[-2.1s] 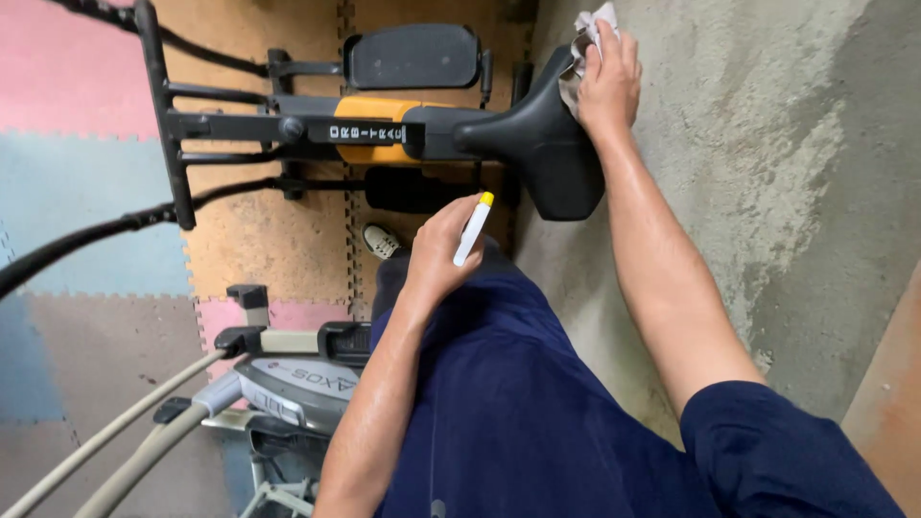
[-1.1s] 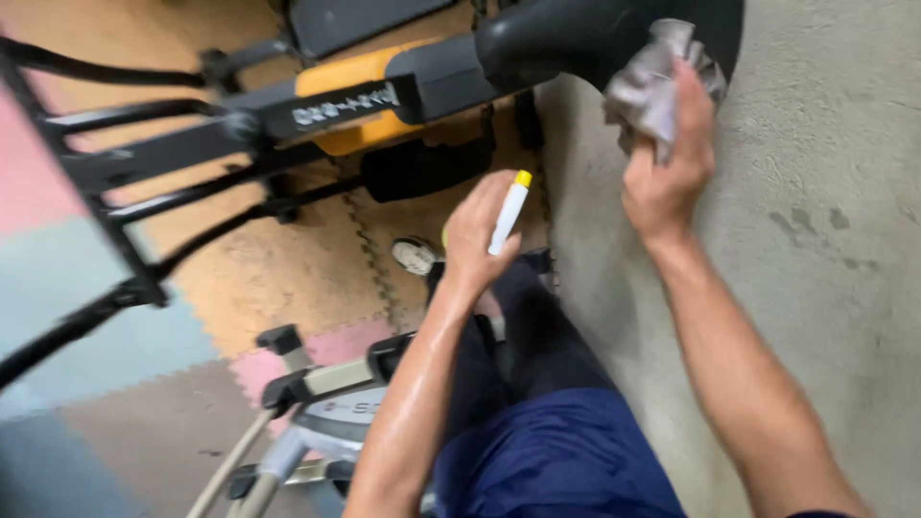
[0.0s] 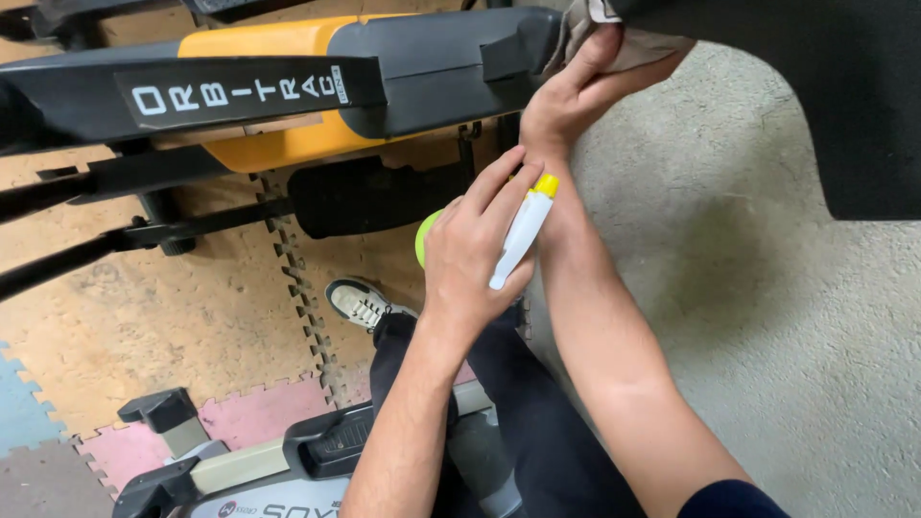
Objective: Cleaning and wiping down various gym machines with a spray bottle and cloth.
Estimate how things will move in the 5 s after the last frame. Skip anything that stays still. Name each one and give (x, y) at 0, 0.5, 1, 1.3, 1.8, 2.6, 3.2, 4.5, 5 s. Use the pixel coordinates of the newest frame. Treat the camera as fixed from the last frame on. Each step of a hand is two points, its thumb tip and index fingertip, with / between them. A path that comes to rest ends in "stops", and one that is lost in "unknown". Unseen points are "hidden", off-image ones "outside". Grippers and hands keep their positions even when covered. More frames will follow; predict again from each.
green spray bottle with white and yellow nozzle: (499, 237) (511, 236) (519, 217) (506, 228) (492, 213) (512, 205) (504, 205) (459, 200) (389, 233)
gray cleaning cloth: (612, 36) (606, 55) (515, 89) (632, 80) (505, 107) (586, 148) hidden (519, 100) (432, 80)
left hand: (521, 251)/(539, 164) (531, 255)/(555, 159) (543, 231)/(562, 146) (527, 242)/(545, 162) (500, 210)/(504, 146) (539, 206)/(538, 170) (523, 213)/(521, 146) (460, 197)/(450, 149) (393, 231)/(373, 190)
right hand: (617, 39)/(697, 42) (690, 30)/(722, 17) (589, 78)/(584, 62) (676, 74)/(648, 69) (511, 116)/(527, 87) (591, 141)/(591, 129) (535, 88)/(541, 75) (497, 129)/(509, 93) (419, 137)/(388, 93)

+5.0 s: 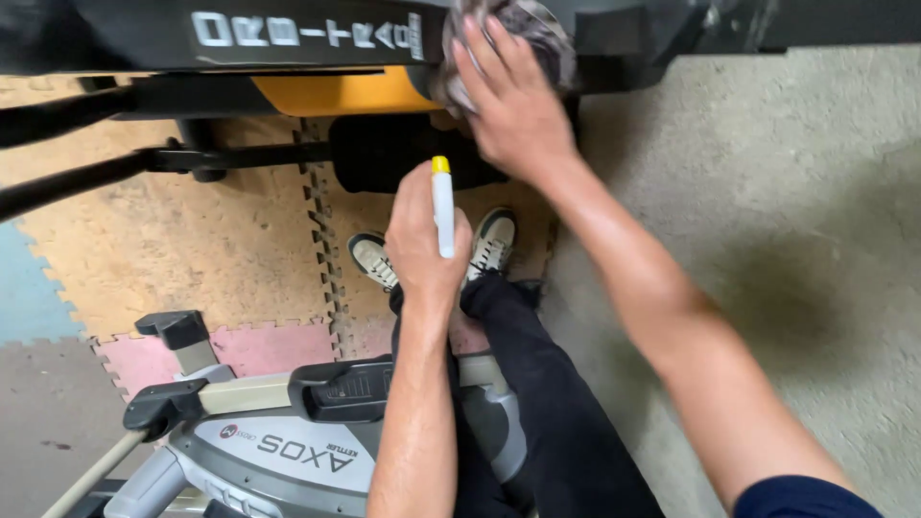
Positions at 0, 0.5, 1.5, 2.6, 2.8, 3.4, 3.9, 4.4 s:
green spray bottle with white and yellow nozzle: (442, 211) (434, 233) (357, 256) (504, 232) (479, 238) (434, 215) (480, 183) (453, 203)
gray cleaning cloth: (515, 46) (529, 59) (399, 93) (572, 116) (566, 97) (624, 88) (584, 83) (494, 91)
left hand: (446, 210)/(433, 163) (438, 221)/(420, 173) (359, 240)/(332, 200) (519, 228)/(517, 186) (484, 226)/(478, 192) (433, 205)/(422, 170) (483, 178)/(476, 139) (457, 197)/(451, 161)
right hand: (486, 108)/(464, 52) (507, 108)/(485, 31) (428, 123)/(390, 119) (603, 109)/(598, 91) (591, 83)/(572, 65) (642, 82)/(634, 54) (607, 76)/(593, 60) (523, 86)/(518, 69)

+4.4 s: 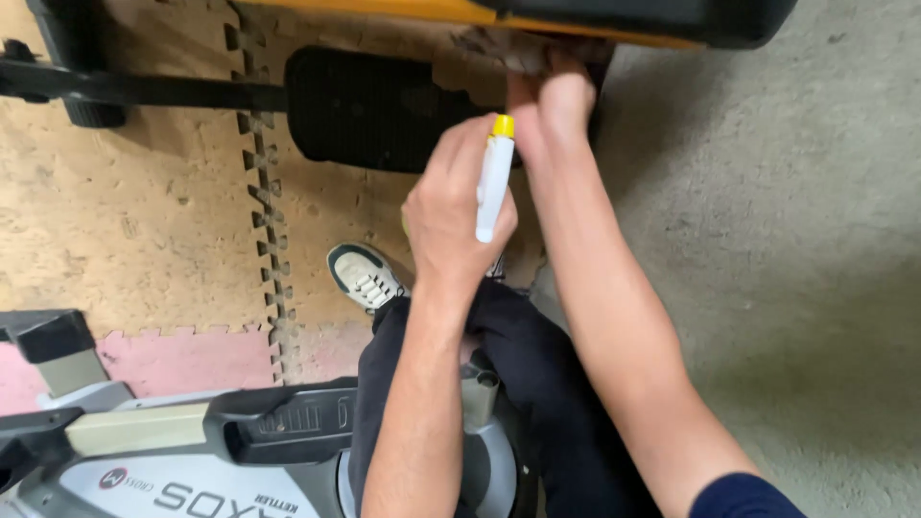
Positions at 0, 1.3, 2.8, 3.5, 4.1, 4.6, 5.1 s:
green spray bottle with white and yellow nozzle: (485, 184) (507, 204) (511, 243) (512, 237) (555, 225) (528, 206) (466, 254)
gray cleaning cloth: (521, 49) (572, 68) (571, 104) (561, 75) (579, 89) (582, 104) (533, 160)
left hand: (491, 177)/(492, 116) (526, 207)/(533, 140) (534, 237)/(537, 202) (533, 231)/(534, 186) (576, 215)/(580, 190) (549, 202)/(550, 176) (481, 239)/(486, 218)
right hand: (560, 45)/(557, 22) (558, 59)/(559, 64) (556, 131)/(554, 122) (543, 116)/(554, 102) (565, 125)/(568, 100) (575, 139)/(567, 121) (532, 178)/(541, 145)

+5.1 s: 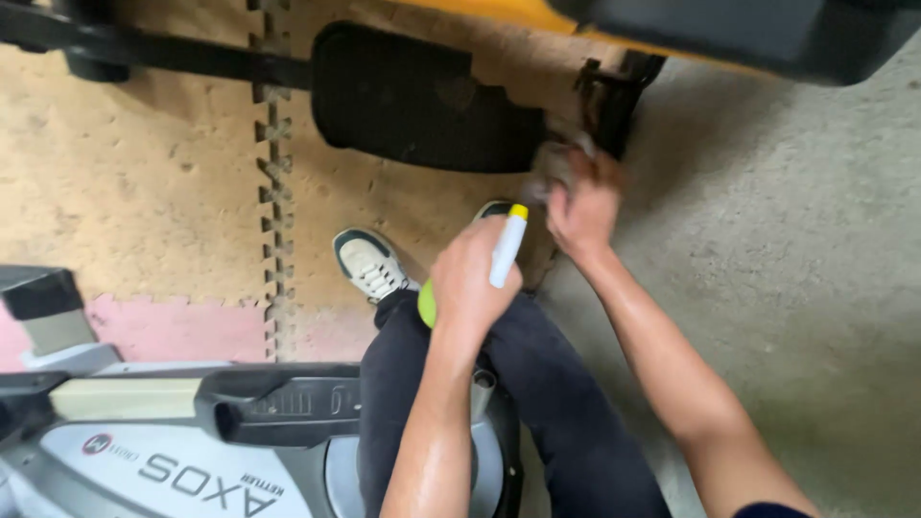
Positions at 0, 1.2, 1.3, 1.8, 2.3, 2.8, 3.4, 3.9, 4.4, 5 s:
green spray bottle with white and yellow nozzle: (482, 266) (479, 279) (477, 279) (475, 281) (444, 273) (423, 265) (411, 257) (398, 253) (370, 252) (374, 255)
gray cleaning cloth: (558, 164) (566, 118) (560, 117) (537, 135) (469, 141) (477, 107) (395, 72) (439, 116) (339, 103) (327, 53)
left hand: (499, 252)/(508, 230) (497, 270)/(504, 224) (496, 265)/(503, 219) (495, 267)/(505, 221) (461, 258)/(468, 220) (434, 249)/(430, 212) (415, 235)/(407, 195) (403, 228)/(393, 190) (370, 228)/(362, 192) (376, 228)/(369, 194)
right hand: (555, 183)/(569, 149) (561, 154)/(565, 126) (539, 159)/(539, 132) (529, 150)/(542, 130) (486, 177)/(476, 153) (481, 145)/(488, 119) (411, 86)/(386, 63) (452, 143)/(447, 127) (369, 135)/(353, 121) (337, 77)/(327, 59)

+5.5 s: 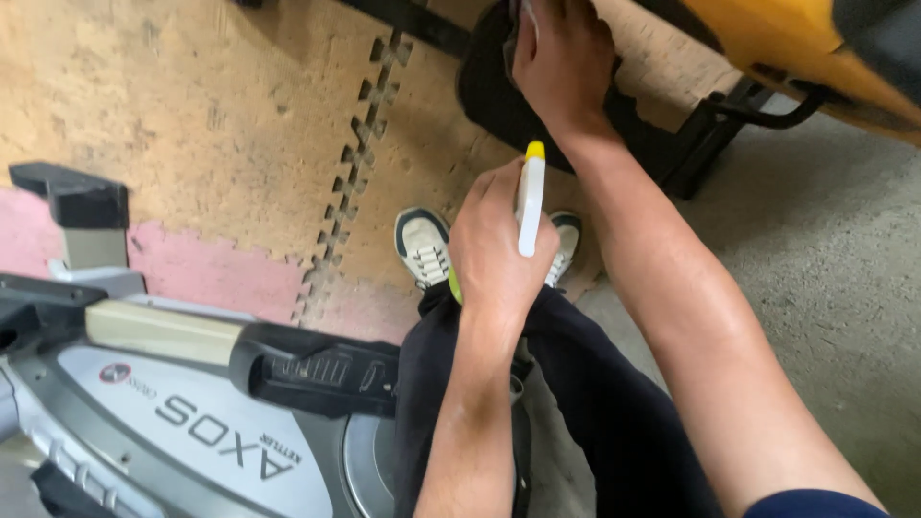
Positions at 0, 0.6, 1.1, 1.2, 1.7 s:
green spray bottle with white and yellow nozzle: (511, 223) (505, 215) (440, 209) (429, 211) (357, 202)
gray cleaning cloth: (518, 32) (492, 91) (500, 23) (489, 34) outside
left hand: (523, 195)/(520, 160) (514, 194)/(509, 156) (446, 209)/(436, 187) (434, 211)/(421, 178) (359, 188)/(318, 130)
right hand: (517, 16)/outside (493, 148)/(490, 127) (503, 34)/(507, 7) (490, 34)/(496, 8) outside

